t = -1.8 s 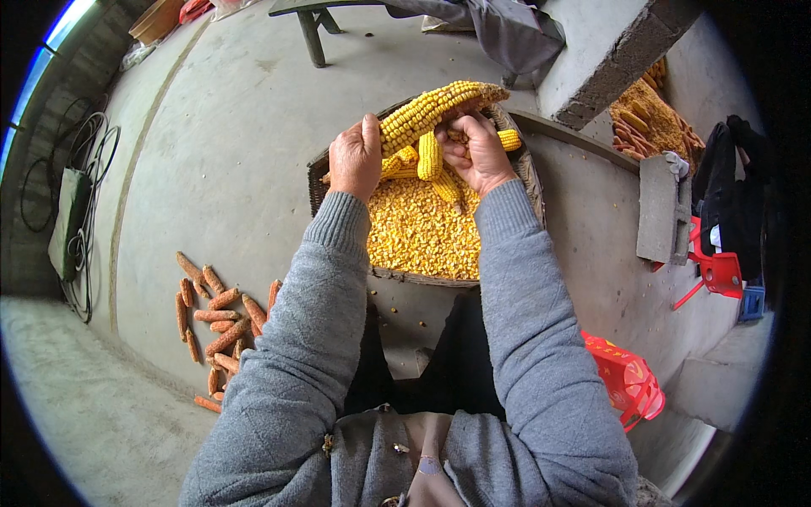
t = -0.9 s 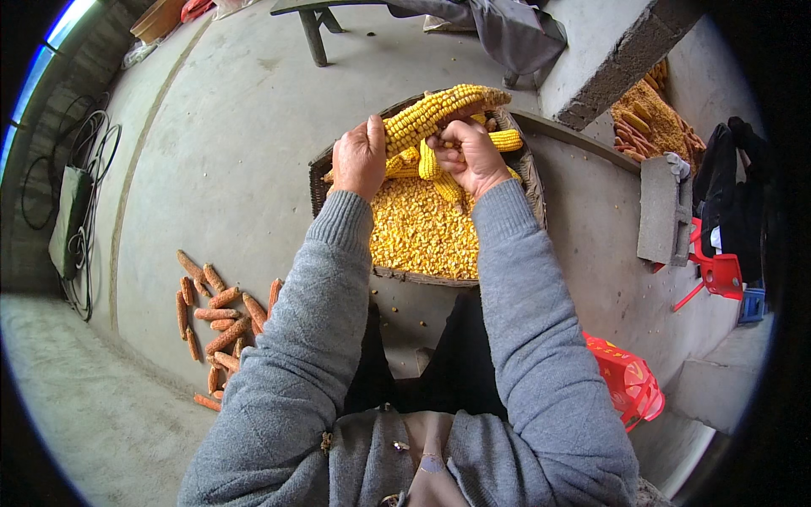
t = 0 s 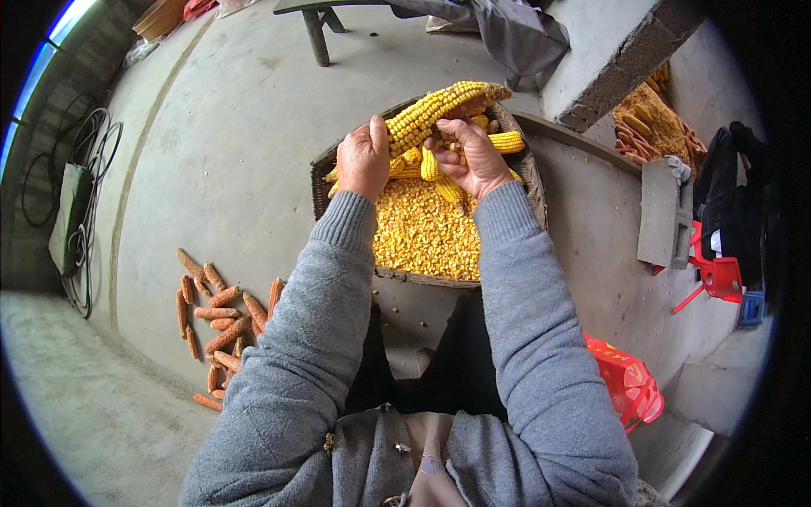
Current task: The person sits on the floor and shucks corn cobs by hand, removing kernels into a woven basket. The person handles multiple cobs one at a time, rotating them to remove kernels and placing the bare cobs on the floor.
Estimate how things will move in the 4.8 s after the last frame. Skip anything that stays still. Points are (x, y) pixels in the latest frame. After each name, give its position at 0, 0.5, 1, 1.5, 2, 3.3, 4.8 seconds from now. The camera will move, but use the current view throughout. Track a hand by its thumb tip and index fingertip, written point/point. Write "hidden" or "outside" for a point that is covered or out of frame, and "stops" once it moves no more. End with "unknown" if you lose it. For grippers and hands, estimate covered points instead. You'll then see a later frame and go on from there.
left hand: (377, 117)/(380, 144) (381, 118)/(382, 145) (384, 119)/(385, 142) (379, 117)/(385, 143) (379, 118)/(386, 145) (390, 115)/(389, 128) (384, 114)/(391, 130)
right hand: (442, 127)/(438, 121) (431, 133)/(429, 126) (427, 137)/(429, 132) (420, 139)/(419, 129) (414, 142)/(415, 130) (407, 143)/(403, 132) (427, 132)/(416, 130)

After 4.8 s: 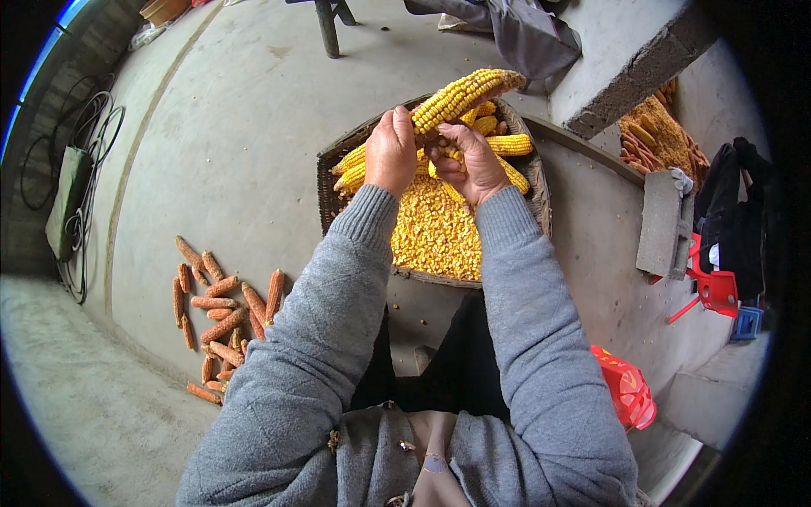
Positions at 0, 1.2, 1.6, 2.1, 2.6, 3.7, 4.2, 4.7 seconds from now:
right hand: (443, 130)/(432, 127) (451, 130)/(446, 127) (459, 124)/(454, 125) (457, 124)/(452, 124) (460, 122)/(456, 123) (477, 113)/(471, 121) (484, 112)/(478, 117) (480, 118)/(480, 121)

